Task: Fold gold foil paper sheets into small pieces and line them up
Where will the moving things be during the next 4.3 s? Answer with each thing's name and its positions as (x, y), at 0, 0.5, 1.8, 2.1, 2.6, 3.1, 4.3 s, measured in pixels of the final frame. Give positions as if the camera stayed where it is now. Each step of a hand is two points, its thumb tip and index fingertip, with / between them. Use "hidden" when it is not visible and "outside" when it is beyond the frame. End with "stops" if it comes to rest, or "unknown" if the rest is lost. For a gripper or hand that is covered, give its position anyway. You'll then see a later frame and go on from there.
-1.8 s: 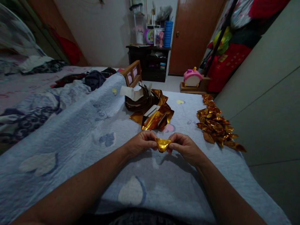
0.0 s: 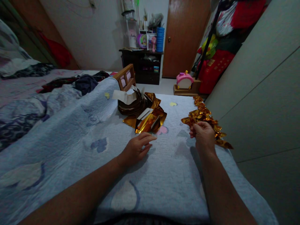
left hand: (150, 144)/(157, 139) (150, 147)/(157, 143) (150, 146)/(155, 145) (150, 145)/(154, 144) (150, 145)/(154, 144) (151, 146)/(155, 146) (153, 140)/(155, 125)
right hand: (192, 124)/(197, 124) (210, 123)/(218, 124) (183, 126)/(184, 122) (181, 127)/(181, 124) (173, 133)/(173, 130) (174, 129)/(175, 128) (167, 135)/(166, 131)

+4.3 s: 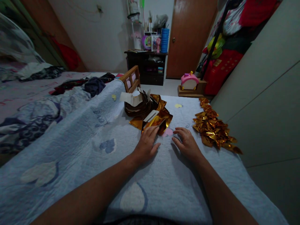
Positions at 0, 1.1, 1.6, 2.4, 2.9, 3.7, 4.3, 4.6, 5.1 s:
gold foil sheet with white back: (151, 127) (162, 140) (164, 149) (169, 143) (164, 149) (163, 151) (163, 151) (164, 152) (161, 150)
left hand: (159, 143)/(161, 128) (158, 142)/(160, 145) (156, 143)/(160, 139) (161, 148)/(158, 133) (159, 155)/(165, 144) (157, 158)/(165, 150) (162, 155)/(160, 159) (160, 155)/(156, 160) (156, 147)/(156, 149)
right hand: (173, 138)/(172, 134) (173, 154)/(172, 154) (167, 149)/(169, 152) (171, 147)/(172, 138) (169, 157)/(167, 149) (175, 156)/(170, 156) (170, 159)/(167, 159) (170, 151)/(170, 155) (168, 146)/(168, 147)

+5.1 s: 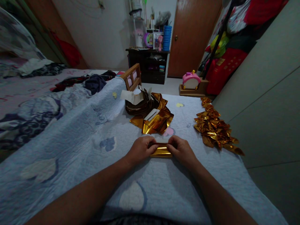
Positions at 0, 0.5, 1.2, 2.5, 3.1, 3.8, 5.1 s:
left hand: (157, 146)/(156, 148) (153, 143)/(155, 140) (154, 144)/(155, 144) (159, 141)/(157, 145) (156, 142)/(156, 147) (154, 143)/(154, 145) (161, 155)/(161, 149)
right hand: (168, 146)/(169, 146) (168, 146)/(166, 144) (169, 145)/(166, 143) (169, 143)/(169, 147) (168, 144)/(169, 144) (169, 144)/(169, 143) (162, 149)/(165, 147)

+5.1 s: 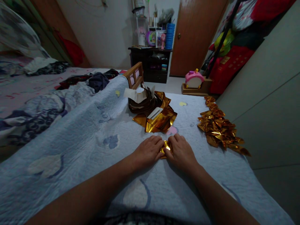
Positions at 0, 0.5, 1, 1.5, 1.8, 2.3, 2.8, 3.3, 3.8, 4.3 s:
left hand: (164, 153)/(164, 148) (161, 158)/(165, 148) (160, 159)/(164, 149) (160, 162)/(164, 150) (162, 161)/(164, 151) (162, 146)/(163, 148) (164, 150)/(162, 152) (163, 152)/(163, 154) (160, 150)/(161, 152) (160, 150)/(160, 151)
right hand: (165, 147)/(169, 146) (160, 153)/(168, 147) (171, 157)/(169, 144) (180, 156)/(174, 144) (170, 161)/(169, 150) (171, 148)/(167, 146) (170, 152)/(166, 153) (170, 154)/(167, 157) (172, 150)/(171, 153) (173, 151)/(171, 155)

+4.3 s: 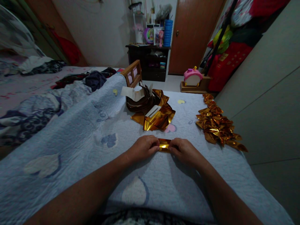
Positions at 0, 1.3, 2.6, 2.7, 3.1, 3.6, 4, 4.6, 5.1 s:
left hand: (158, 148)/(158, 149) (157, 146)/(156, 147) (158, 162)/(160, 158) (158, 161)/(160, 157) (158, 156)/(160, 154) (156, 157)/(160, 154) (157, 154)/(157, 156) (163, 151)/(161, 151) (161, 143)/(162, 144)
right hand: (171, 148)/(170, 152) (172, 149)/(170, 150) (164, 146)/(165, 147) (164, 146)/(165, 147) (163, 148)/(165, 146) (169, 150)/(167, 133) (177, 151)/(169, 134) (172, 152)/(168, 149) (171, 144)/(169, 146)

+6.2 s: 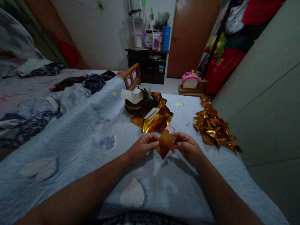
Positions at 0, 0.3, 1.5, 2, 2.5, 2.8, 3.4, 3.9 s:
gold foil sheet with white back: (165, 144) (166, 146) (161, 138) (163, 139) (165, 140) (163, 144) (159, 153) (160, 151)
left hand: (161, 143)/(161, 143) (164, 145)/(162, 146) (159, 141)/(159, 140) (157, 142)/(159, 140) (160, 145)/(161, 146) (162, 158)/(165, 153) (166, 146)/(166, 143) (163, 139)/(158, 140)
right hand: (176, 146)/(170, 136) (170, 145)/(169, 137) (171, 141)/(171, 140) (173, 143)/(169, 140) (173, 141)/(170, 139) (174, 139)/(171, 138) (166, 146)/(162, 134) (167, 145)/(167, 128)

